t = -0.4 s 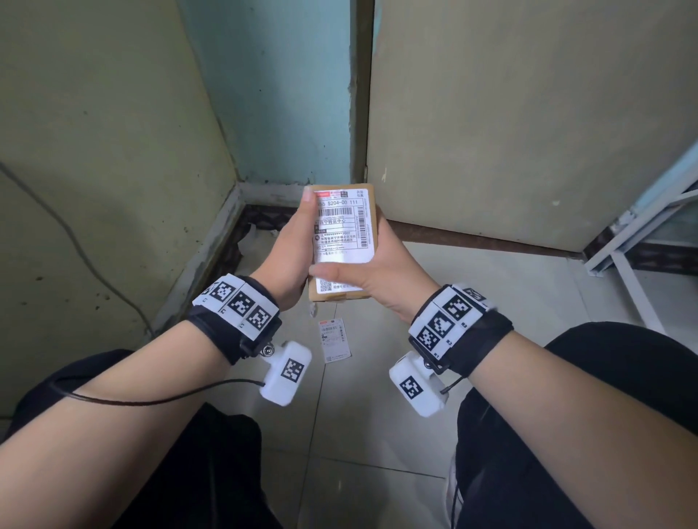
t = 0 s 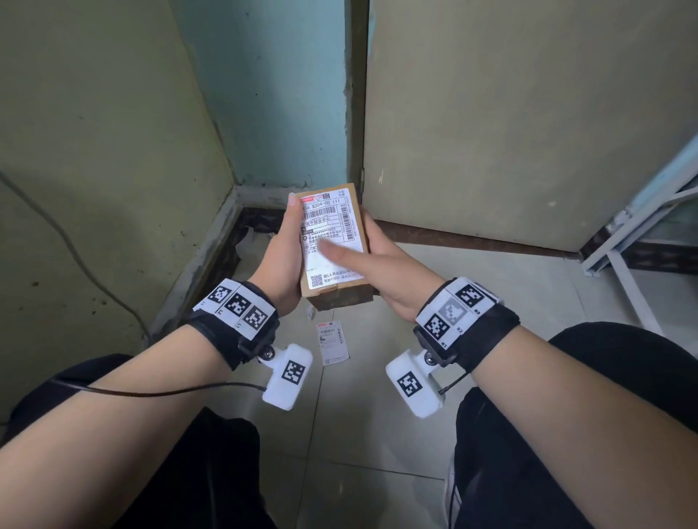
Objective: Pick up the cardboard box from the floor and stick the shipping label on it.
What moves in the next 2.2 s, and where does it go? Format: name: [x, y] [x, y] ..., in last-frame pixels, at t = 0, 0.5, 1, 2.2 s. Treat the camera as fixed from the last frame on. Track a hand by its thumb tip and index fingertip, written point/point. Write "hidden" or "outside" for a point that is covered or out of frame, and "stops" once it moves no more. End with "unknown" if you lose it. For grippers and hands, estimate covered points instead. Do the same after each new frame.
small cardboard box with shipping label: [333, 244] [353, 230] [358, 224] [382, 285]
left hand: [301, 197]/[347, 213] [336, 215]/[357, 228] [330, 216]/[362, 213] [363, 278]/[375, 279]
right hand: [318, 250]/[330, 210] [360, 211]/[356, 201] [394, 206]/[369, 208] [402, 269]/[383, 279]

